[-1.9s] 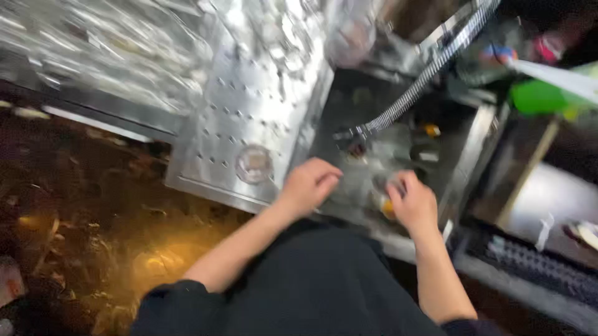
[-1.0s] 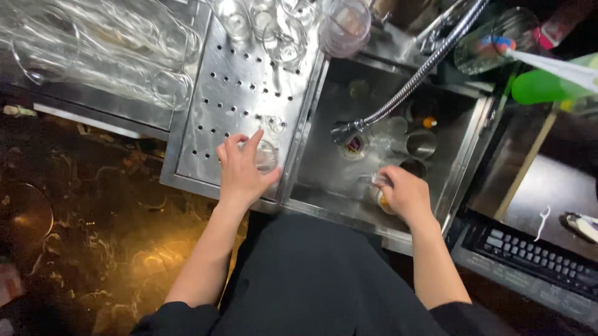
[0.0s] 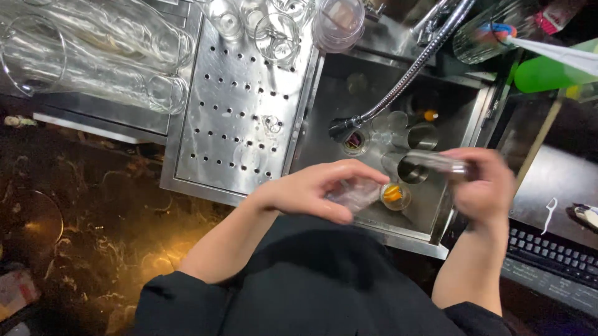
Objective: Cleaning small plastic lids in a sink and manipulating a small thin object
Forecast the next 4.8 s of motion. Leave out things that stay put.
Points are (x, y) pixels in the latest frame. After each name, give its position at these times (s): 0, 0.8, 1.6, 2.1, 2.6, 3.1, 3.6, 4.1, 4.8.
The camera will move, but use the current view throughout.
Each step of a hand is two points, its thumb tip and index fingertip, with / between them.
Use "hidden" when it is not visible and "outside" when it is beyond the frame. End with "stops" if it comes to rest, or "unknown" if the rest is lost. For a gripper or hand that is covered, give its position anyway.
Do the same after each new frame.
clear round plastic lid: (355, 194) (342, 210) (344, 169) (303, 178) (115, 154) (143, 125) (134, 125) (125, 122) (130, 123)
clear round plastic lid: (437, 162) (510, 179) (355, 175) (309, 184) (112, 165) (151, 132) (151, 135) (165, 133) (165, 133)
left hand: (352, 218)/(384, 183) (304, 215)/(375, 195) (355, 194)/(358, 151) (300, 180)/(295, 159) (104, 157)/(94, 150) (126, 132)/(132, 133) (123, 125)/(113, 134) (128, 127)/(111, 129) (143, 140)/(127, 136)
right hand: (441, 165)/(454, 158) (528, 198)/(527, 166) (364, 164)/(349, 161) (318, 175)/(317, 162) (297, 187)/(293, 176) (302, 194)/(300, 178) (319, 172)/(317, 160) (401, 105)/(403, 104) (346, 43)/(346, 30)

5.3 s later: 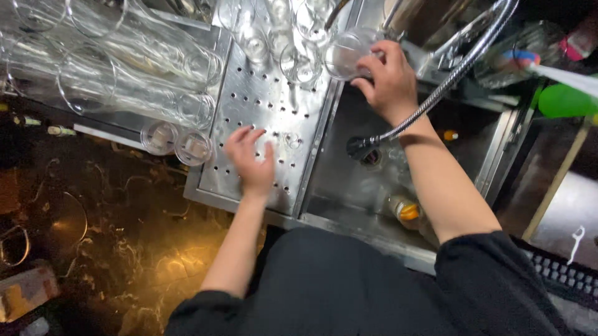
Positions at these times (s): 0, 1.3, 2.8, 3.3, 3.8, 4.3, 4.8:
clear round plastic lid: (351, 54) (352, 190) (326, 197) (276, 192) (241, 180) (230, 172) (281, 202)
left hand: (268, 141)/(262, 130) (349, 174)/(349, 166) (323, 184)/(334, 171) (267, 181)/(284, 166) (236, 172)/(256, 155) (223, 167)/(246, 149) (266, 194)/(303, 177)
right hand: (351, 81)/(362, 65) (359, 204)/(355, 205) (359, 181)/(355, 177) (284, 148)/(278, 144) unknown

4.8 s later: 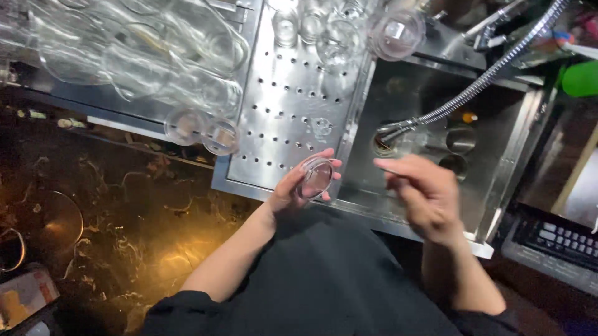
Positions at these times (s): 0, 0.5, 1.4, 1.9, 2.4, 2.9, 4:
clear round plastic lid: (315, 177) (338, 187) (348, 182) (349, 194) (343, 178) (346, 171) (328, 168)
twisted metal bar spoon with fork end: hidden (453, 197) (465, 184) (472, 179) (442, 199) (396, 195) (406, 180)
left hand: (300, 170)/(330, 152) (323, 181)/(355, 159) (345, 208)/(365, 163) (350, 218)/(369, 177) (351, 192)/(347, 151) (356, 184)/(346, 148) (312, 165)/(327, 139)
right hand: (398, 180)/(383, 166) (394, 185)/(377, 179) (409, 184)/(386, 175) (411, 189)/(387, 183) (391, 184)/(371, 171) (365, 177)/(360, 164) (377, 162)/(379, 163)

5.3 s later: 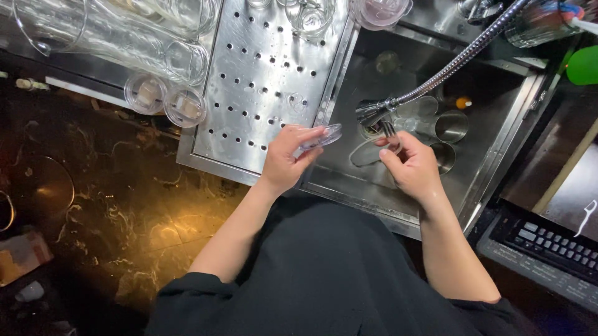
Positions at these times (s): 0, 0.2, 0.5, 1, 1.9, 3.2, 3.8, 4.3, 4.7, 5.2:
clear round plastic lid: (320, 139) (328, 144) (353, 147) (361, 123) (357, 120) (353, 124) (351, 125) (352, 127) (352, 125) (360, 131)
twisted metal bar spoon with fork end: (400, 154) (429, 149) (503, 69) (487, 73) (461, 80) (444, 106) (403, 137) (375, 157) (368, 151) hidden
thin gray rubber seal ring: (367, 153) (413, 153) (465, 90) (449, 86) (414, 125) (412, 123) hidden hidden hidden hidden
left hand: (323, 150)/(322, 132) (335, 152)/(334, 128) (351, 155)/(357, 133) (355, 132)/(359, 127) (371, 116)/(365, 110) (354, 130)/(357, 116) (348, 129)/(351, 117) (344, 126)/(354, 123) (348, 127)/(354, 119) (359, 116)/(350, 114)
right hand: (383, 150)/(380, 143) (423, 140)/(411, 141) (486, 60)/(493, 32) (473, 40)/(480, 11) (441, 74)/(443, 49) (420, 98)/(418, 82) (370, 158)/(367, 145) (370, 157)/(364, 139) (364, 149)/(362, 134) (367, 141)/(373, 127)

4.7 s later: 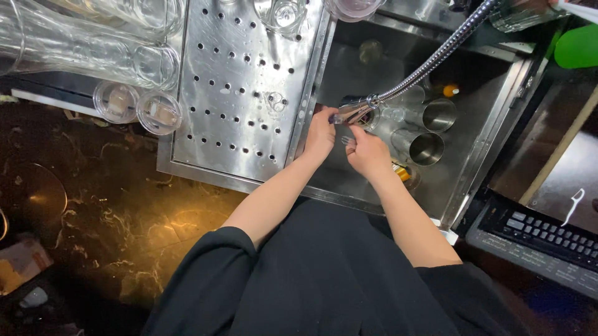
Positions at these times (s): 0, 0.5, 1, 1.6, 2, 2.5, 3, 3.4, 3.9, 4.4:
clear round plastic lid: (337, 119) (345, 124) (344, 130) (338, 114) (335, 116) (341, 119) (345, 144) (350, 140) (343, 143) (344, 137)
twisted metal bar spoon with fork end: (355, 145) hidden hidden (362, 131) (360, 131) (367, 132) (388, 151) (393, 154) (395, 156) (388, 148)
left hand: (333, 121)/(340, 112) (345, 109)/(335, 107) (343, 105)/(342, 112) (333, 119)/(339, 108) (333, 112)/(335, 116) (331, 119)/(337, 116) (348, 149)/(341, 141) (353, 148)/(352, 130) (356, 153)/(348, 143) (350, 157)/(342, 146)
right hand: (350, 144)/(348, 128) (353, 135)/(359, 120) (350, 143)/(351, 132) (357, 138)/(362, 115) (356, 134)/(357, 116) (358, 128)/(363, 112) (369, 146)/(367, 137) (373, 148)/(370, 144) (370, 146)/(365, 140) (372, 143)/(370, 133)

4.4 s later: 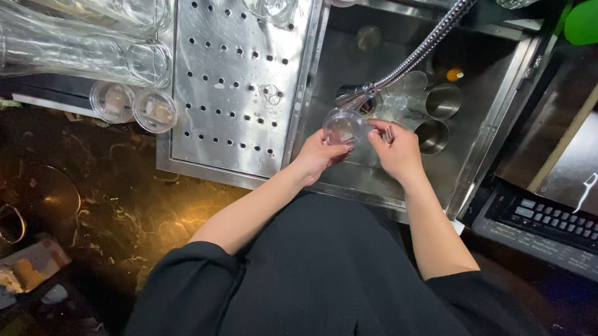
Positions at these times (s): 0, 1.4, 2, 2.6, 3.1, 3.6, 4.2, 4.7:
clear round plastic lid: (345, 129) (265, 119) stops
twisted metal bar spoon with fork end: (389, 138) (390, 160) (392, 143) (384, 146) (372, 124) (370, 115) (419, 76) (502, 62)
thin gray rubber seal ring: hidden (381, 161) (368, 156) (356, 151) (352, 135) (336, 114) (334, 123) (338, 119)
left hand: (350, 148)/(342, 138) (269, 114)/(260, 98) (364, 155)/(357, 132) (343, 142)/(348, 137) (335, 129)/(341, 134) (327, 100)/(334, 102) (328, 107)/(334, 106) (331, 105)/(335, 106)
right hand: (372, 134)/(370, 123) (384, 150)/(381, 125) (369, 124)/(368, 128) (363, 131)/(358, 133) (355, 126)/(361, 115) (364, 116)/(365, 104) (441, 76)/(437, 69) (538, 76)/(538, 66)

